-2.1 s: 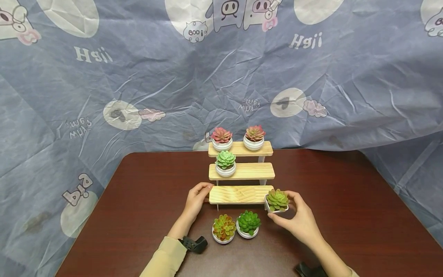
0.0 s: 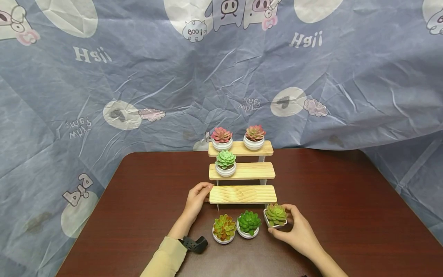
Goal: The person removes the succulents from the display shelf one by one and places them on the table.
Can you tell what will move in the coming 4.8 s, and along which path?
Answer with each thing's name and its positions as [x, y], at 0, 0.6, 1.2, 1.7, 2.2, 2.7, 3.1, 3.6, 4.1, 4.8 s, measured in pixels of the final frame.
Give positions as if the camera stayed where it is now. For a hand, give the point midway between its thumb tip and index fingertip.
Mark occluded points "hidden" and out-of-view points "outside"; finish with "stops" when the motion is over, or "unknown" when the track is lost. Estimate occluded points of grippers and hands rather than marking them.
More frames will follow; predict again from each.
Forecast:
right hand: [279, 219] [278, 221] [278, 221] [278, 221] [278, 221] [279, 220] [278, 218] [277, 214] [277, 207] [270, 196]

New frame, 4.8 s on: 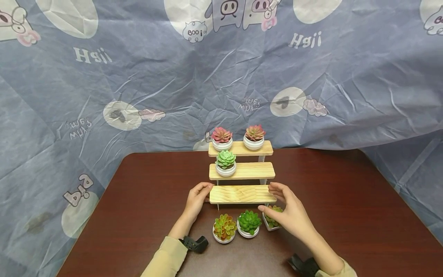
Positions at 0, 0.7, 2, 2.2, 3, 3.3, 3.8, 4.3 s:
right hand: [270, 196] [264, 186] [248, 173] [245, 172] [239, 170] [237, 169] [235, 167] [234, 167]

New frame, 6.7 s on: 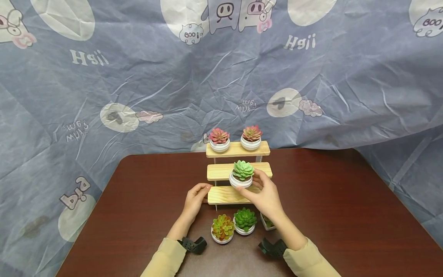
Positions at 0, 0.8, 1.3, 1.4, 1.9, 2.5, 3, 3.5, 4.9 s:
mint-green succulent in round white pot: [242, 175] [257, 179] [266, 181] [268, 181] [275, 183] [282, 186] [286, 188] [289, 191] [293, 196]
right hand: [248, 179] [263, 184] [272, 186] [274, 187] [282, 189] [288, 191] [292, 192] [294, 195] [299, 200]

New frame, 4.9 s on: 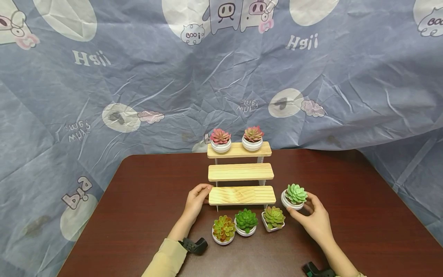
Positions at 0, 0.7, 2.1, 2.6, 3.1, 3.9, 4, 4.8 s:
right hand: [300, 201] [300, 202] [299, 204] [300, 202] [300, 198] [299, 189] [299, 188] [294, 178]

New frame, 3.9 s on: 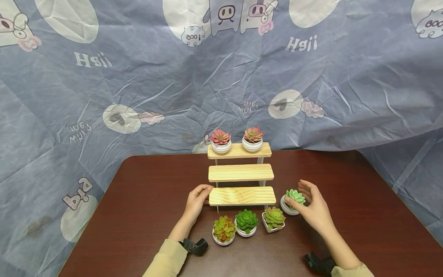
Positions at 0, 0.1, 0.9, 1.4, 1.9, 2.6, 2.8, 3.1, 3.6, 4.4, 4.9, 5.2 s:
right hand: [299, 190] [299, 189] [294, 179] [289, 172] unknown

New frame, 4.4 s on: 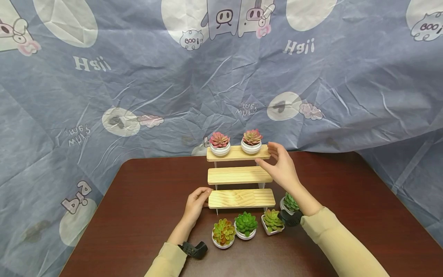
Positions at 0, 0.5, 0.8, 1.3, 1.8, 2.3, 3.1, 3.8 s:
right hand: [268, 151] [264, 148] [261, 146] [260, 144] [258, 143] [258, 143] [260, 147] [261, 153]

